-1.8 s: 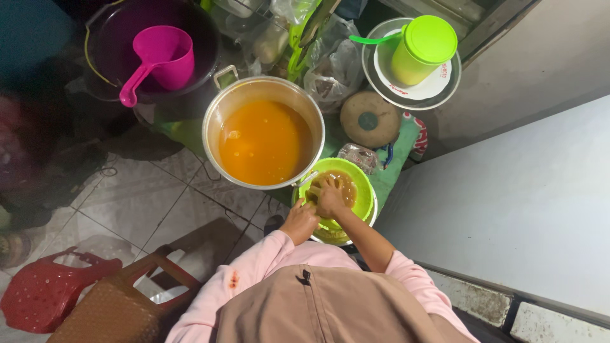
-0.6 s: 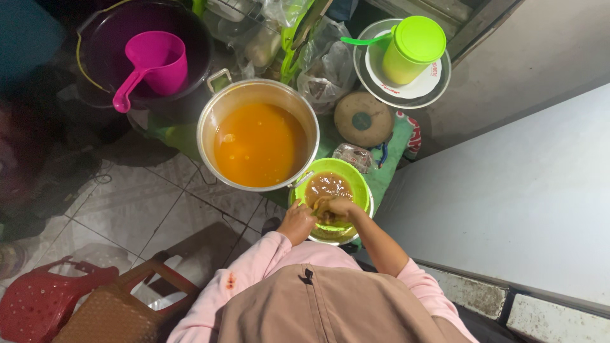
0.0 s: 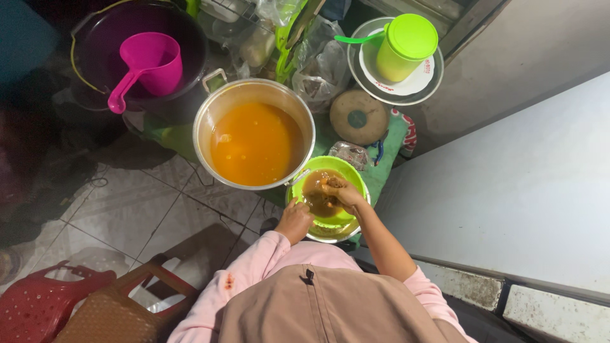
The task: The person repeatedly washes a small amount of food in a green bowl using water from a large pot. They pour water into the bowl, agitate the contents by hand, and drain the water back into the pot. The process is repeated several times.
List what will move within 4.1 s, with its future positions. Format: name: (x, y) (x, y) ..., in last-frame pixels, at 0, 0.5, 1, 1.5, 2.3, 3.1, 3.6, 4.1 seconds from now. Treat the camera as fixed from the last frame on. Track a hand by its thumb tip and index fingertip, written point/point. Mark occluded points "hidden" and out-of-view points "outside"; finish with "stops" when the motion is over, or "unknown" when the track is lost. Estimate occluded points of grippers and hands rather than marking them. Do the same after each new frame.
right hand: (325, 188)/(323, 183) (328, 183)/(326, 183) (328, 187)/(327, 185) (325, 192)/(322, 177) (329, 188)/(325, 182) (328, 190)/(330, 184) (329, 176)/(322, 181) (323, 193)/(320, 179)

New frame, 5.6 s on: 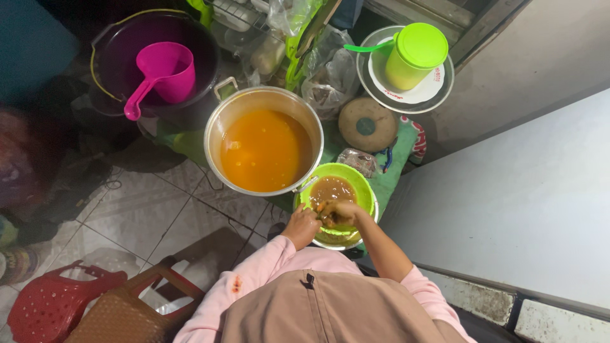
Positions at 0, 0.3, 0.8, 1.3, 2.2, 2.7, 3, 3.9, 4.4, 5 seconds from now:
clump of brown food pulp: (329, 215) (339, 198) (340, 200) (335, 200) (337, 199) (338, 196) (338, 193) (325, 187) (319, 203) (324, 194)
left hand: (319, 230)/(316, 230) (318, 229)/(317, 228) (319, 229)/(318, 228) (319, 228)/(318, 228) (327, 224)/(325, 220) (311, 181)/(320, 174) (310, 179)/(316, 172) (302, 206)/(312, 185) stops
right hand: (322, 212)/(316, 212) (335, 194)/(331, 193) (335, 196)/(330, 193) (332, 203)/(331, 198) (335, 200)/(332, 194) (340, 200)/(334, 191) (336, 193)/(339, 189) (312, 196)/(322, 175) (309, 209)/(316, 189) (330, 191)/(329, 188)

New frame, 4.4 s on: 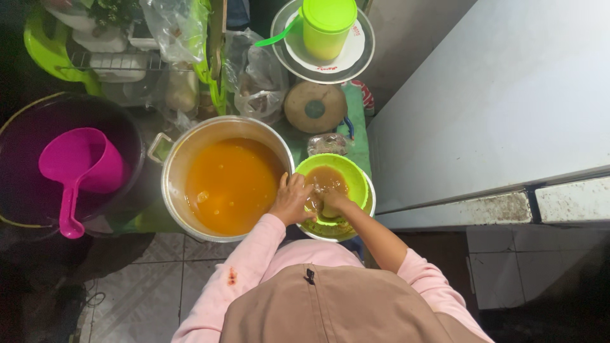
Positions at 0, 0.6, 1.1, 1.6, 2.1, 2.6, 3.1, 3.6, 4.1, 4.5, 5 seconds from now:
clump of brown food pulp: (325, 204) (324, 193) (326, 190) (325, 190) (329, 189) (329, 190) (321, 180) (322, 193) (322, 205) (323, 205) (332, 191)
right hand: (320, 215)/(314, 193) (328, 188)/(325, 186) (328, 190)/(326, 188) (322, 191)/(326, 184) (327, 189)/(331, 184) (330, 192)/(329, 185) (315, 188)/(314, 174) (308, 194)/(310, 177) (316, 211)/(323, 199) (319, 208)/(309, 202) (327, 180)/(324, 184)

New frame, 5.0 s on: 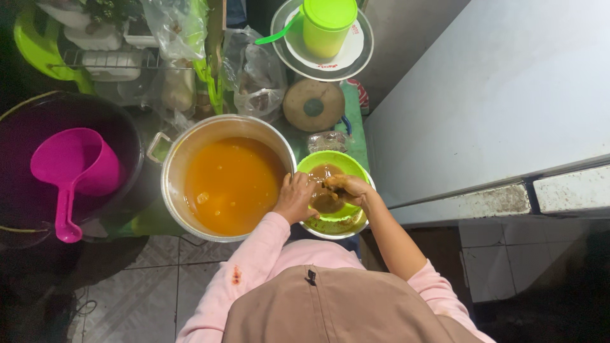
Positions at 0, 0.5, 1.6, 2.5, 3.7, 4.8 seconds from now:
right hand: (329, 178)/(326, 182) (331, 182)/(326, 180) (329, 183)/(328, 181) (331, 181)/(329, 179) (327, 188)/(324, 171) (320, 201)/(316, 198)

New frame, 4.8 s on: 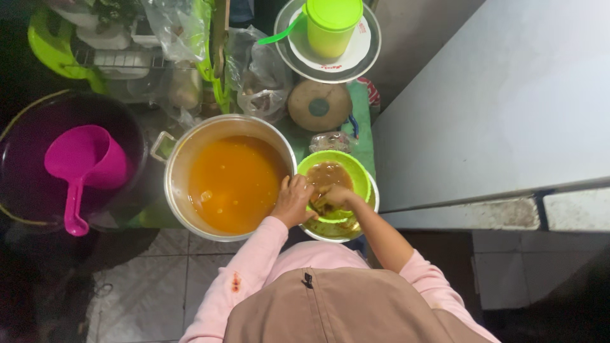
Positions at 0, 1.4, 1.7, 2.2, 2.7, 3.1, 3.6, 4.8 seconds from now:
lime green plastic bowl: (334, 186) (321, 183) stops
clump of brown food pulp: (326, 202) (325, 186) (325, 189) (325, 186) (327, 184) (329, 182) (315, 176) (320, 194)
left hand: (316, 217)/(312, 192) (305, 214)/(304, 196) (304, 213)/(304, 196) (304, 213)/(302, 200) stops
right hand: (317, 204)/(313, 201) (317, 185)/(322, 181) (326, 187)/(321, 185) (325, 182)/(322, 178) (322, 183)/(327, 183) (327, 181)/(330, 177) (304, 182)/(311, 170) (311, 194)/(310, 192)

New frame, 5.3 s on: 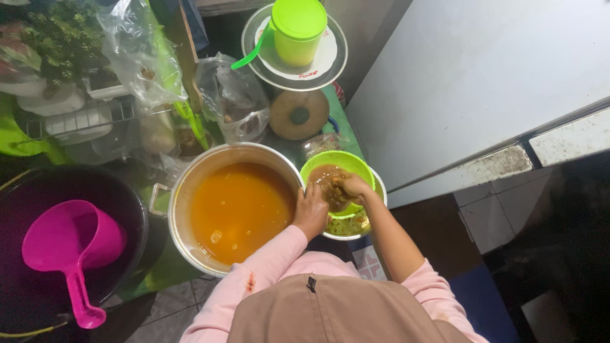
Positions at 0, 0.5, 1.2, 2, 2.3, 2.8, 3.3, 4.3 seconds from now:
right hand: (335, 179)/(331, 177) (333, 177)/(336, 176) (333, 182)/(335, 178) (335, 182)/(334, 176) (332, 180)/(335, 180) (337, 178)/(337, 177) (336, 183)/(339, 180) (343, 184)/(345, 182)

